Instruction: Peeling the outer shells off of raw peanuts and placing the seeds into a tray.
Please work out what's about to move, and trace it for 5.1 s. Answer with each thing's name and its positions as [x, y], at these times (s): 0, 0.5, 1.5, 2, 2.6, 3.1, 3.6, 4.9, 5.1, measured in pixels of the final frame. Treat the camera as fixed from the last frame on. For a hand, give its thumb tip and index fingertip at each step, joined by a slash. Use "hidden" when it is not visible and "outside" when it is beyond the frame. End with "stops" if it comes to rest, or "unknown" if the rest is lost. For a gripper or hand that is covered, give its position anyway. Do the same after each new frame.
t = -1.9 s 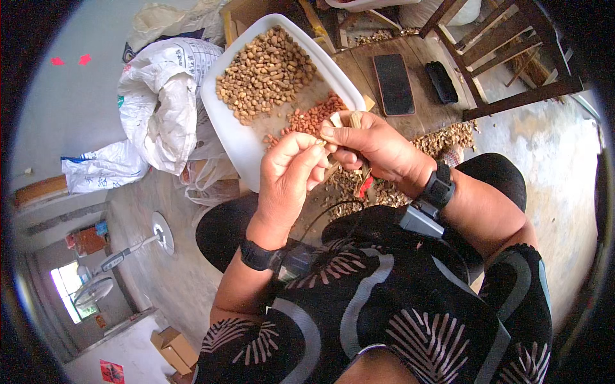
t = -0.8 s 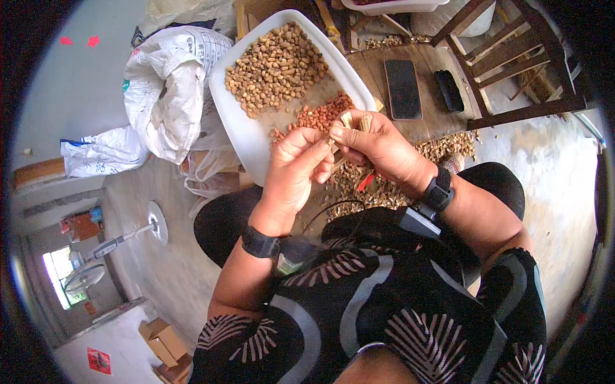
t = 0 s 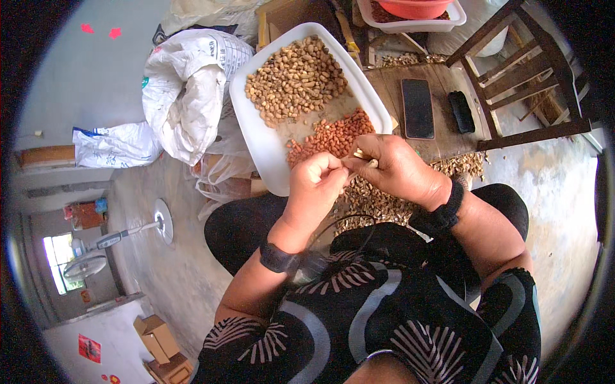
small bamboo peanut cracker: [366, 158] [376, 181] [374, 175] [374, 172] [374, 173] [375, 170] [375, 170] [380, 148] [379, 150]
peanut pod: hidden hidden hidden hidden hidden [311, 121] [305, 126] [358, 164] [358, 166]
left hand: [345, 168]/[346, 174] [304, 138]/[307, 135] [306, 122]/[307, 120] [300, 129]/[300, 128] [311, 127]/[312, 125] [312, 120]/[307, 123] [309, 115]/[310, 121] [332, 149]/[358, 183] [341, 153]/[360, 182]
right hand: [355, 166]/[362, 159] [374, 192]/[371, 183] [374, 185]/[371, 176] [370, 179]/[371, 170] [370, 181]/[372, 171] [371, 177]/[375, 168] [371, 176]/[373, 166] [364, 175]/[362, 166] [363, 178]/[361, 169]

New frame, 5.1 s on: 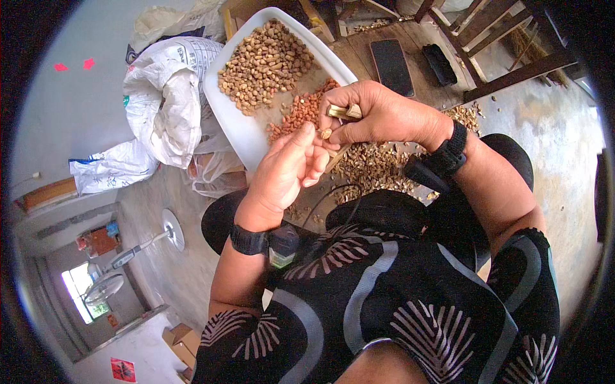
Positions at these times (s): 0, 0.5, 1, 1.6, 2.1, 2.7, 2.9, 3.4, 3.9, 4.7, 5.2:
small bamboo peanut cracker: [344, 112] [342, 106] [324, 116] [329, 125] [328, 129] [328, 137] [330, 134] [339, 120] [341, 111] [346, 102] [352, 125]
peanut pod: [326, 133] [312, 127] [309, 126] [318, 130] [319, 129] [319, 128] [319, 127] [320, 125] [315, 129] [320, 124] hidden
left hand: [304, 123]/[332, 150] [310, 131]/[312, 134] [310, 133]/[311, 132] [311, 134]/[317, 135] [315, 136]/[306, 109] [313, 133]/[321, 121] [314, 132]/[320, 117] [307, 123]/[317, 115] [309, 125]/[317, 118] [310, 128]/[318, 119] [262, 110]/[266, 105]
right hand: [333, 144]/[329, 135] [327, 123]/[328, 120] [322, 136]/[312, 121] [321, 144]/[309, 130] [322, 143]/[318, 130] [322, 152]/[308, 131] [323, 151]/[311, 132] [320, 141]/[325, 133] [321, 134]/[323, 134] [329, 125]/[331, 121] [342, 144]/[343, 136]

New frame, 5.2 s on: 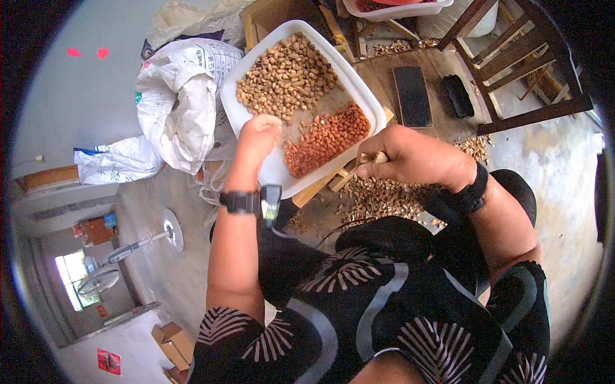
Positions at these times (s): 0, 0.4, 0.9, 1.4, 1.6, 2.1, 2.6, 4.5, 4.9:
small bamboo peanut cracker: [374, 157] [368, 161] [358, 141] hidden hidden hidden hidden [388, 170] [350, 169]
peanut pod: hidden hidden hidden hidden hidden hidden hidden [373, 178] [341, 172]
left hand: [280, 127]/[283, 123] [282, 117]/[284, 120] [304, 128]/[306, 126] [319, 150]/[322, 146] [350, 184]/[353, 184] [369, 206]/[369, 208] [358, 206]/[359, 204] [361, 178]/[367, 172] [333, 174]/[336, 171]
right hand: [363, 177]/[364, 167] [357, 176]/[359, 166] [350, 161]/[348, 144] [365, 116]/[364, 124] [410, 76]/[383, 85] [408, 154]/[407, 162] [428, 188]/[431, 175] [394, 193]/[379, 167] [348, 188]/[335, 165]

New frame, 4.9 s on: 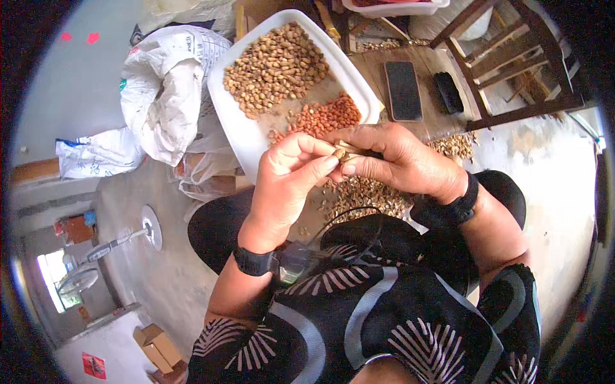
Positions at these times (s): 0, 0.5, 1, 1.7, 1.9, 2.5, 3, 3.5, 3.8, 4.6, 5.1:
small bamboo peanut cracker: [350, 151] [323, 139] [319, 132] [342, 121] [340, 124] [346, 117] [351, 122] [355, 158] [350, 142] [342, 124] [372, 117]
peanut pod: [339, 154] [317, 144] [305, 135] [313, 128] [317, 128] [316, 135] hidden hidden hidden hidden hidden
left hand: [330, 156]/[333, 153] [310, 147]/[312, 144] [298, 141]/[299, 138] [306, 129]/[307, 131] [310, 127]/[308, 134] [312, 133]/[313, 132] [308, 146]/[315, 131] [290, 102]/[288, 101] [289, 99]/[287, 101] [315, 131]/[322, 118] [334, 131]/[331, 120]
right hand: [347, 169]/[333, 146] [320, 155]/[311, 140] [309, 150]/[306, 141] [319, 135]/[320, 129] [318, 141]/[321, 138] [322, 134]/[317, 134] [334, 140]/[326, 132] [350, 171]/[345, 165] [338, 163]/[339, 153] [339, 139]/[336, 136] [345, 134]/[345, 127]

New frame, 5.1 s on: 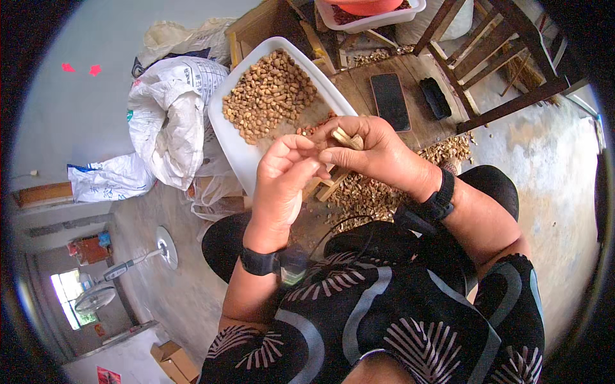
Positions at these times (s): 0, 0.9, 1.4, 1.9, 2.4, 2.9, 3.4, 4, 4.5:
small bamboo peanut cracker: [347, 139] [364, 153] [354, 141] [351, 146] [348, 154] [353, 144] [353, 145] [361, 177] [349, 173]
peanut pod: [318, 156] [320, 157] [324, 154] [325, 156] [326, 158] [324, 161] [330, 160] hidden hidden
left hand: [314, 157]/[311, 146] [311, 157]/[316, 148] [315, 157]/[312, 138] [315, 156]/[314, 143] [318, 159]/[322, 158] [312, 160]/[325, 166] [328, 169]/[336, 156] [283, 139]/[286, 134] [288, 124]/[287, 125]
right hand: [323, 159]/[325, 151] [342, 170]/[348, 167] [330, 163]/[328, 152] [330, 164]/[332, 155] [328, 170]/[334, 159] [329, 170]/[333, 159] [334, 169]/[337, 157] [359, 186]/[357, 175] [341, 186]/[343, 172]

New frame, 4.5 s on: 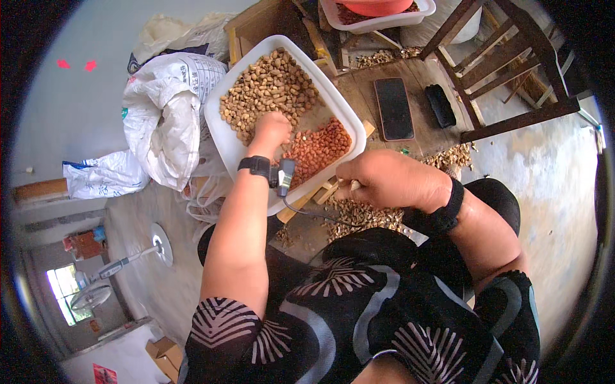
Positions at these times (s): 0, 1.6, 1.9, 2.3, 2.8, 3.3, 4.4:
small bamboo peanut cracker: [354, 184] hidden [352, 154] [363, 149] [371, 143] [365, 187] [356, 145]
left hand: [289, 126]/[289, 127] [322, 173]/[322, 158] [321, 167]/[318, 146] [327, 168]/[329, 155] [321, 165]/[320, 157] [308, 177]/[312, 170] [292, 140]/[301, 134]
right hand: [345, 198]/[347, 183] [329, 174]/[339, 173] [333, 170]/[326, 164] [335, 164]/[339, 165] [342, 157]/[341, 161] [367, 192]/[363, 184] [335, 161]/[339, 159]

